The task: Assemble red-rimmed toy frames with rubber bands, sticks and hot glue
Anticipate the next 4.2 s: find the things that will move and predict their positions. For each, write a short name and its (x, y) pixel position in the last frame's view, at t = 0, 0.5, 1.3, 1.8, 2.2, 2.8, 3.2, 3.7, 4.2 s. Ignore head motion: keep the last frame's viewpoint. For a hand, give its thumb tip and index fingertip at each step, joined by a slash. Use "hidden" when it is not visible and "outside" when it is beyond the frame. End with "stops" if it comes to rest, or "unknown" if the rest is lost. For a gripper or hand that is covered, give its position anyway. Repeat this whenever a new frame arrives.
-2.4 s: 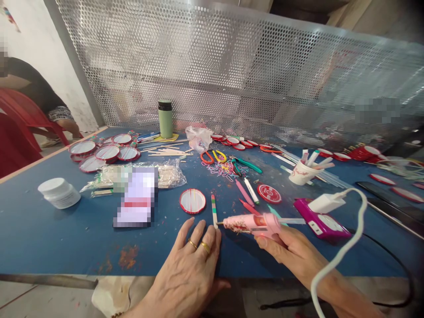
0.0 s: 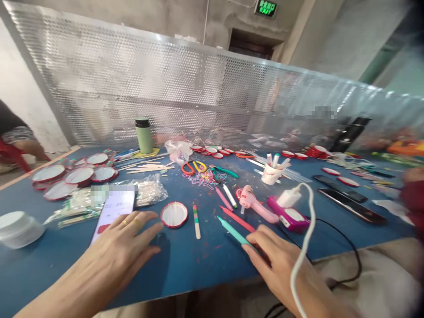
red-rimmed lid with rubber bands: (174, 215) (174, 215) (176, 214) (190, 234) (201, 255) (199, 238) stops
mint green marker: (235, 232) (227, 216) (220, 203) stops
coral red marker: (237, 219) (233, 216) (229, 208) stops
left hand: (157, 247)/(165, 230) (163, 249)/(164, 238) (176, 228)/(171, 206) (181, 252)/(181, 224) (194, 273)/(193, 246) (193, 251)/(194, 229) (193, 251)/(195, 223) (193, 248)/(195, 223) (193, 248)/(194, 227)
right hand: (252, 239)/(252, 247) (237, 226)/(243, 226) (203, 240)/(206, 247) (208, 221)/(204, 222) (210, 246)/(210, 246) (209, 229)/(208, 232) stops

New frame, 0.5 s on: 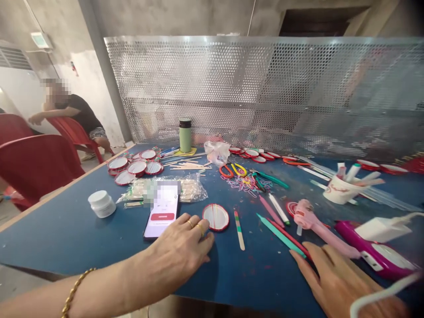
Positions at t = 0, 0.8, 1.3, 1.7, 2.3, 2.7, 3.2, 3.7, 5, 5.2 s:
red-rimmed lid with rubber bands: (216, 217) (218, 219) (236, 245) (251, 274) (245, 253) stops
mint green marker: (282, 236) (272, 218) stops
coral red marker: (290, 238) (284, 226) stops
left hand: (209, 254)/(209, 243) (219, 235)/(213, 209) (227, 263)/(226, 232) (243, 293)/(240, 260) (240, 266)/(239, 241) (239, 266)/(241, 235) (239, 263)/(240, 234) (239, 262)/(239, 238) (239, 261)/(238, 244) (238, 259)/(239, 243)
right hand: (299, 253)/(305, 254) (260, 261)/(259, 268) (262, 238)/(255, 237) (263, 267)/(261, 268) (258, 246)/(256, 248) stops

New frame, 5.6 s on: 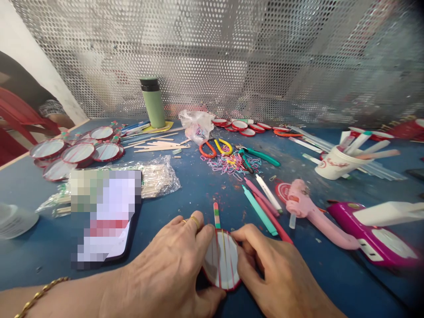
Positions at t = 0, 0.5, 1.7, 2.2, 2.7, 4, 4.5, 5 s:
left hand: (210, 276)/(213, 249) (213, 282)/(213, 252) (220, 290)/(214, 252) (220, 290)/(215, 252) (218, 289)/(214, 251) (217, 289)/(213, 253) (219, 290)/(214, 252) (217, 284)/(213, 248)
right hand: (240, 247)/(233, 250) (238, 247)/(233, 252) (241, 249)/(233, 254) (242, 250)/(233, 255) (242, 249)/(233, 254) (243, 249)/(233, 255) (240, 248)/(232, 254) (227, 284)/(235, 258)

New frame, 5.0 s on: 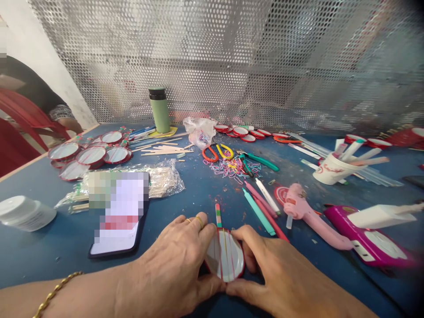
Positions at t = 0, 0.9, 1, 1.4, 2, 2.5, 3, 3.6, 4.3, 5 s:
left hand: (218, 278)/(215, 245) (222, 279)/(216, 250) (221, 280)/(217, 248) (223, 279)/(217, 249) (227, 284)/(218, 249) (224, 285)/(217, 246) (225, 286)/(217, 244) (229, 284)/(218, 247) (230, 280)/(217, 250) (230, 289)/(219, 235)
right hand: (228, 279)/(235, 255) (227, 280)/(234, 251) (225, 278)/(233, 250) (226, 276)/(233, 250) (227, 270)/(233, 250) (230, 277)/(229, 248) (230, 273)/(232, 249) (228, 274)/(231, 250) (227, 279)/(232, 251) (228, 288)/(230, 237)

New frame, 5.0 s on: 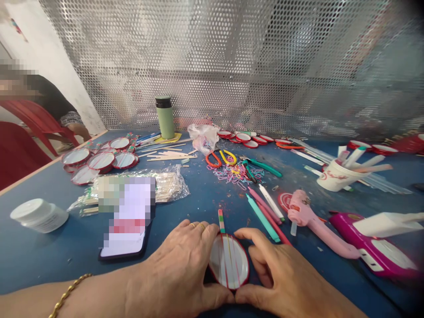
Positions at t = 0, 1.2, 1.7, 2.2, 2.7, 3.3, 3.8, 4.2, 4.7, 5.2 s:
red-rimmed lid with rubber bands: (229, 261) (229, 267) (229, 267) (229, 267) (235, 268) (239, 277) outside (251, 276) (252, 260) (227, 237)
striped wooden craft stick: (221, 223) (221, 223) (221, 223) (221, 223) (227, 222) (232, 212) (239, 254) (229, 237) (227, 221) (211, 200)
right hand: (232, 297)/(234, 244) (232, 146)/(233, 156) (267, 209)/(265, 224) (233, 290)/(246, 254) (232, 276)/(244, 248) (241, 309)/(266, 282) unknown

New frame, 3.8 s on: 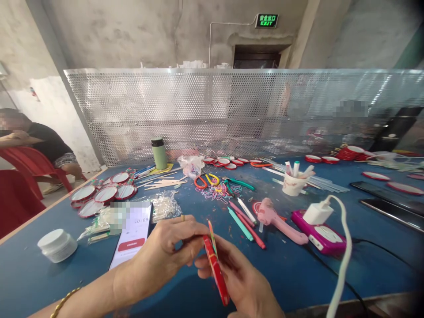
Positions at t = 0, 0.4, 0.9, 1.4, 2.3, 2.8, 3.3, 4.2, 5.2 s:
pink hot glue gun: (273, 216) (273, 216) (273, 216) (273, 216) (271, 216) (277, 209) (254, 203) (236, 214) (237, 215)
red-rimmed lid with rubber bands: (216, 269) (220, 250) (219, 239) (203, 227) (204, 262) stops
striped wooden craft stick: (213, 239) (208, 233) (206, 221) (194, 208) (202, 239) stops
left hand: (204, 237)/(211, 246) (205, 236)/(210, 238) (212, 237)/(210, 248) (199, 222)/(196, 232) (195, 244)/(188, 257) (192, 244)/(186, 252) (161, 189)/(156, 196) (171, 191)/(173, 193) (185, 214)/(184, 217)
right hand: (230, 310)/(207, 234) (209, 265)/(226, 226) (208, 249)/(233, 221) (231, 260)/(226, 255) (280, 225)/(276, 226) (280, 218)/(278, 210) (243, 213)/(248, 218) (231, 219)/(236, 239) (232, 221)/(234, 241)

